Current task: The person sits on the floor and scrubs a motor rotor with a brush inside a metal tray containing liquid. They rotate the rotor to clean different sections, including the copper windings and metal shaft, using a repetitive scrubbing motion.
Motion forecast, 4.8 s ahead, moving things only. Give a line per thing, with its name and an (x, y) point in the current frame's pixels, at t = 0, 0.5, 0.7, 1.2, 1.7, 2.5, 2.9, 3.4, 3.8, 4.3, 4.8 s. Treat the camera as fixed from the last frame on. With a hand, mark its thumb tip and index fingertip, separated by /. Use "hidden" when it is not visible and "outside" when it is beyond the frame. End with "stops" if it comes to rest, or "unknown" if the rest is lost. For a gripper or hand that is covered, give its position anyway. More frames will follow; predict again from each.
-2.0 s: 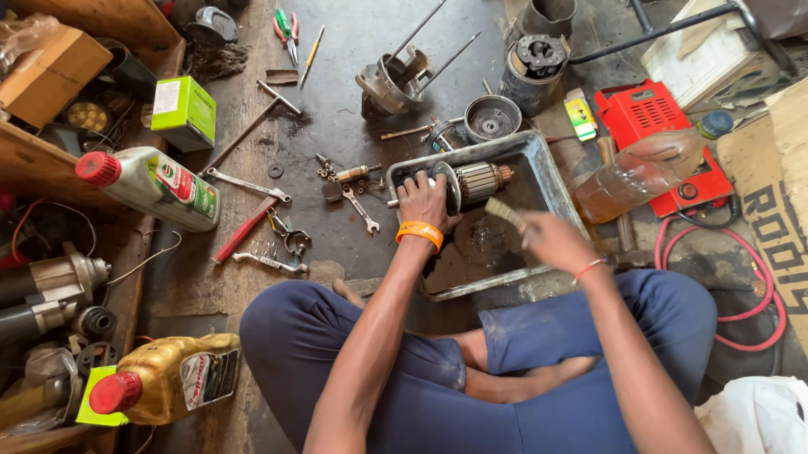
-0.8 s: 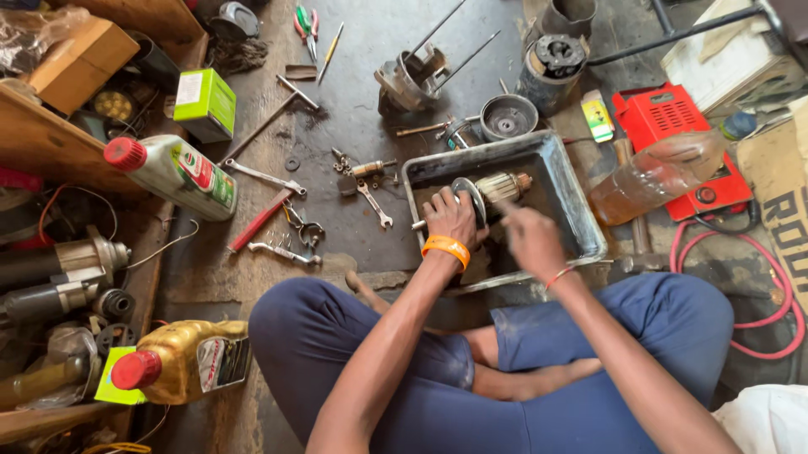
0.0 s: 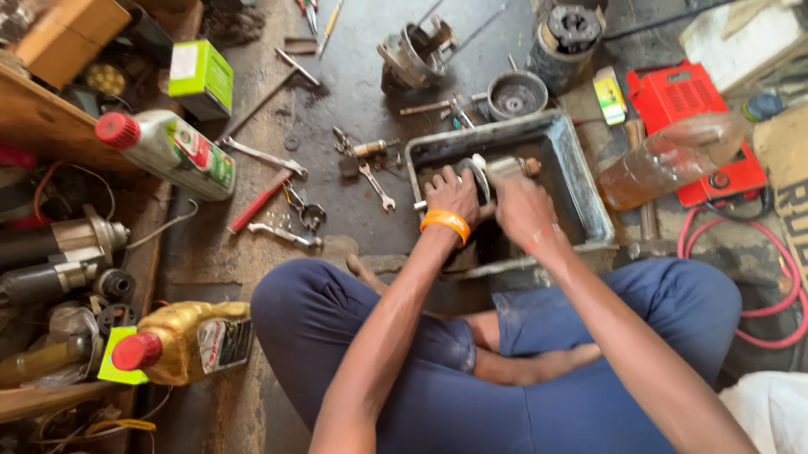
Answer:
metal motor rotor with shaft: (487, 178) (490, 185) (492, 184) (502, 199) (492, 185) (497, 188) (498, 186) (498, 179) stops
small cream scrubbing brush: (489, 180) (507, 200) (498, 195) (520, 189) (505, 169) (523, 226) (495, 196) (482, 188) (509, 231) (527, 194) (520, 186)
left hand: (497, 206)/(465, 182) (495, 209)/(464, 182) (499, 217)/(465, 184) (481, 215)/(461, 202) (481, 199)/(469, 181) (474, 217)/(462, 176) (473, 199)/(463, 181) (470, 197)/(462, 183) (476, 209)/(455, 178) (471, 181)/(465, 173) (477, 204)/(466, 173)
right hand: (511, 201)/(495, 180) (510, 197)/(496, 179) (506, 201)/(493, 179) (516, 229)/(522, 180) (505, 200)/(504, 157) (541, 238)/(525, 222) (507, 217)/(505, 214) (498, 215)/(497, 214) (524, 249)/(518, 236) (535, 212)/(533, 191) (532, 198)/(529, 180)

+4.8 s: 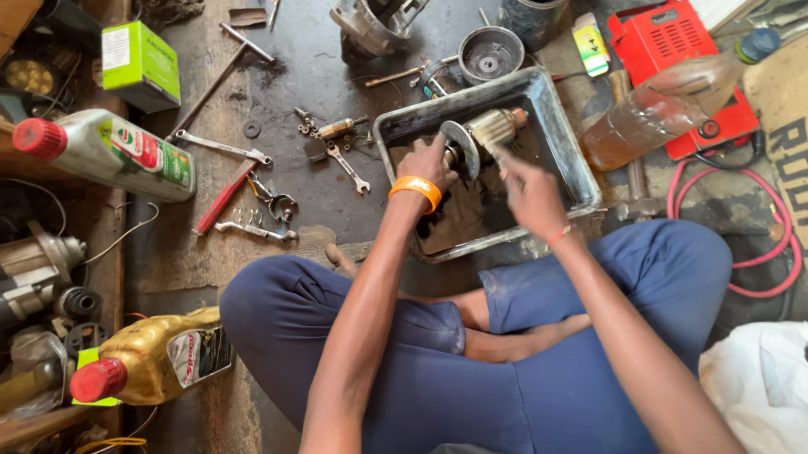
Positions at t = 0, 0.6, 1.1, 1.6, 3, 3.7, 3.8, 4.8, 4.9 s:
metal motor rotor with shaft: (470, 144) (470, 159) (467, 164) (465, 162) stops
small cream scrubbing brush: (499, 155) (497, 150) (505, 163) (481, 169) (479, 163) (509, 198) (495, 198) (481, 167) (499, 151)
left hand: (454, 177)/(440, 143) (445, 176)/(435, 162) (444, 174)/(432, 159) (439, 167)/(426, 157) (431, 161)/(421, 144) (434, 156)/(431, 154) (437, 155)/(433, 154) (443, 181)/(425, 160) (443, 180)/(423, 156)
right hand: (512, 167)/(509, 148) (508, 173)/(506, 153) (505, 187)/(500, 165) (501, 181)/(495, 167) (498, 182)/(493, 154) (518, 209)/(512, 201) (507, 206)/(502, 198) (497, 183)/(495, 166) (500, 171)/(498, 152)

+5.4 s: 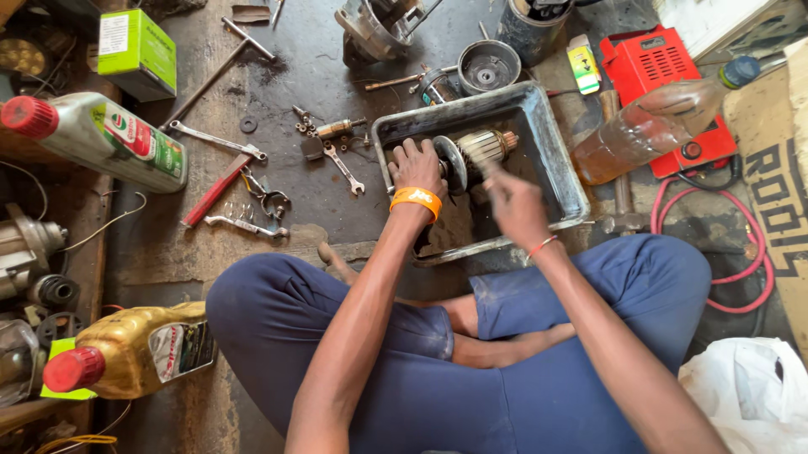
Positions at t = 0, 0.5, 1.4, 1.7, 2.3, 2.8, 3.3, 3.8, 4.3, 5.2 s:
small cream scrubbing brush: (487, 172) (466, 150) (495, 208) (517, 155) (512, 164) (504, 149) (513, 159) (510, 201) (515, 158) (522, 175)
left hand: (437, 181)/(426, 151) (428, 159)/(425, 147) (432, 174)/(426, 154) (426, 161)/(423, 161) (427, 158)/(424, 161) (426, 160)/(424, 162) (431, 161)/(429, 162) (428, 152)/(426, 152) (435, 155)/(431, 155) (445, 182)/(435, 177)
right hand: (489, 181)/(488, 163) (473, 180)/(470, 163) (507, 216)/(504, 208) (525, 192)/(520, 159) (512, 176)/(505, 144) (516, 171)/(511, 152) (515, 166)/(511, 143) (520, 213)/(517, 204) (525, 172)/(521, 155) (526, 175)/(519, 158)

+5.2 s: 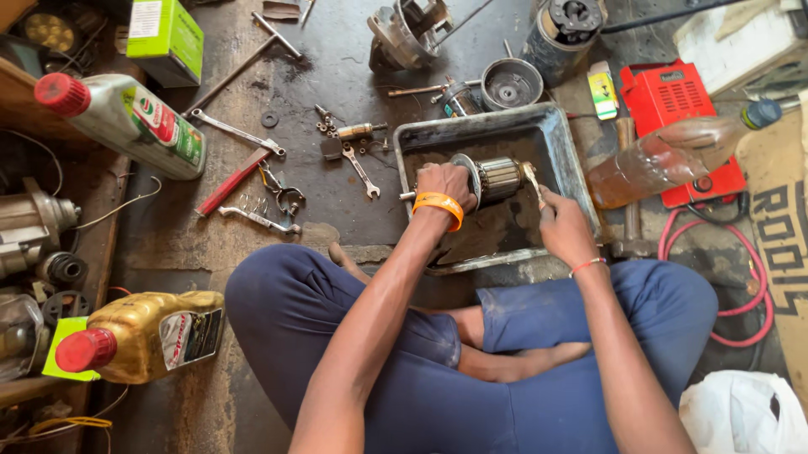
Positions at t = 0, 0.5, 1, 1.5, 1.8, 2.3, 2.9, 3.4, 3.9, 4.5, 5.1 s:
metal motor rotor with shaft: (476, 180) (472, 181) (471, 179) (473, 177) (473, 178) (465, 164) (473, 185) stops
small cream scrubbing brush: (537, 188) (544, 183) (537, 178) (529, 176) (535, 185) (548, 176) (541, 183) (526, 179) (536, 187) (536, 179) (537, 177)
left hand: (460, 189)/(451, 185) (461, 190)/(452, 185) (461, 188)/(451, 184) (464, 189)/(451, 183) (456, 193)/(447, 157) (451, 164)/(446, 156) (454, 197)/(449, 178) (463, 197)/(450, 186) stops
right hand: (541, 188)/(535, 171) (548, 199)/(546, 184) (542, 195)/(540, 179) (537, 190)/(534, 170) (544, 202)/(540, 187) (554, 194)/(549, 175) (542, 196)/(542, 178) (535, 200)/(531, 190) (541, 205)/(536, 188) (544, 200)/(537, 182) (542, 195)/(537, 180)

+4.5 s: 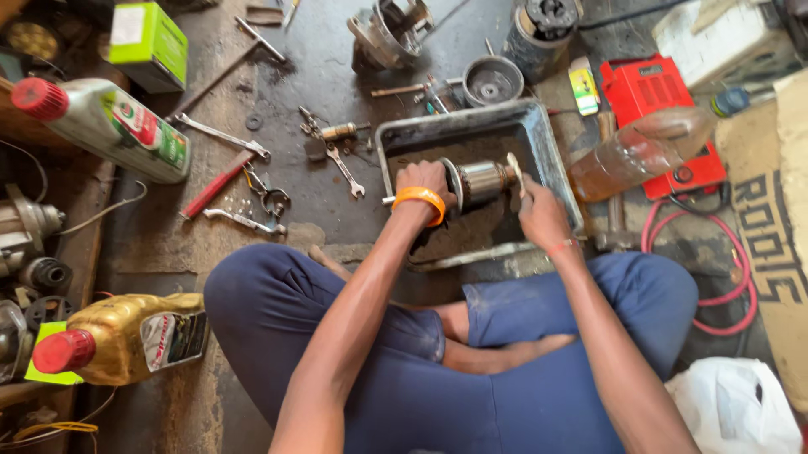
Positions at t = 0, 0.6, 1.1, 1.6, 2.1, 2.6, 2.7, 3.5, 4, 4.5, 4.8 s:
metal motor rotor with shaft: (460, 184) (458, 182) (458, 182) (452, 169) (452, 172) (458, 180) (458, 179) (460, 180) (458, 180) (475, 173) (485, 177)
small cream scrubbing brush: (519, 177) (520, 175) (526, 185) (530, 198) (517, 180) (515, 176) (512, 169) (525, 179) (521, 193) (515, 216) (539, 206)
left hand: (450, 195)/(437, 184) (448, 193)/(436, 183) (447, 191)/(434, 182) (434, 163)/(431, 159) (435, 166)/(434, 148) (445, 192)/(435, 185) (447, 191)/(436, 186) (448, 189)/(435, 183) (448, 187)/(437, 181) (480, 184)/(462, 142) (503, 217)/(511, 163)
right hand: (527, 197)/(520, 180) (525, 191)/(520, 178) (534, 200)/(531, 191) (537, 209)/(531, 205) (525, 197)/(523, 190) (519, 197)/(518, 179) (518, 194)/(514, 183) (522, 183)/(518, 174) (524, 195)/(519, 185) (519, 218)/(514, 206) (546, 218)/(536, 207)

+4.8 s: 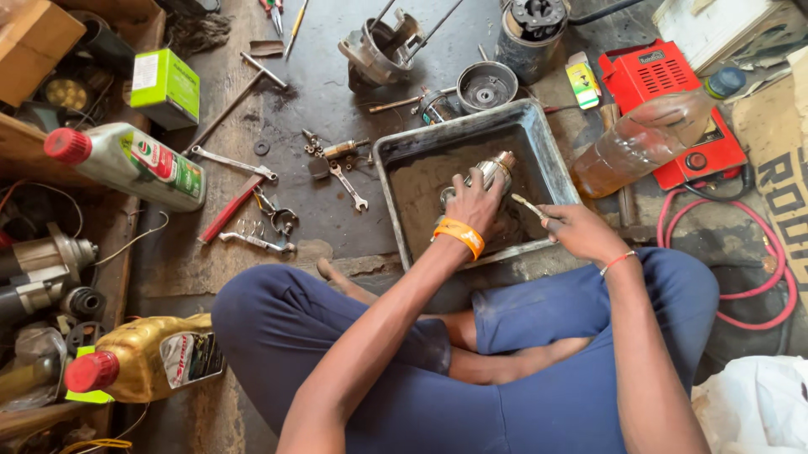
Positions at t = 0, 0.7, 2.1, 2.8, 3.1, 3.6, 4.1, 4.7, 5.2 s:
metal motor rotor with shaft: (476, 187) (470, 174) (473, 183) (462, 188) stops
small cream scrubbing brush: (534, 211) (545, 199) (527, 217) (503, 186) (483, 189) (477, 179) (479, 187) (457, 150) (459, 153)
left hand: (498, 224)/(500, 171) (480, 186)/(510, 179) (448, 220)/(449, 162) (488, 206)/(450, 171) (484, 210)/(445, 160) (487, 204)/(449, 160) (482, 206)/(447, 159) (467, 203)/(446, 155) (463, 215)/(447, 172)
right hand: (542, 223)/(532, 212) (571, 220)/(554, 205) (549, 230)/(543, 220) (513, 197)/(504, 184) (487, 197)/(477, 183) (492, 195)/(488, 188) (484, 197)/(476, 181) (484, 188)/(468, 145) (484, 186)/(466, 145)

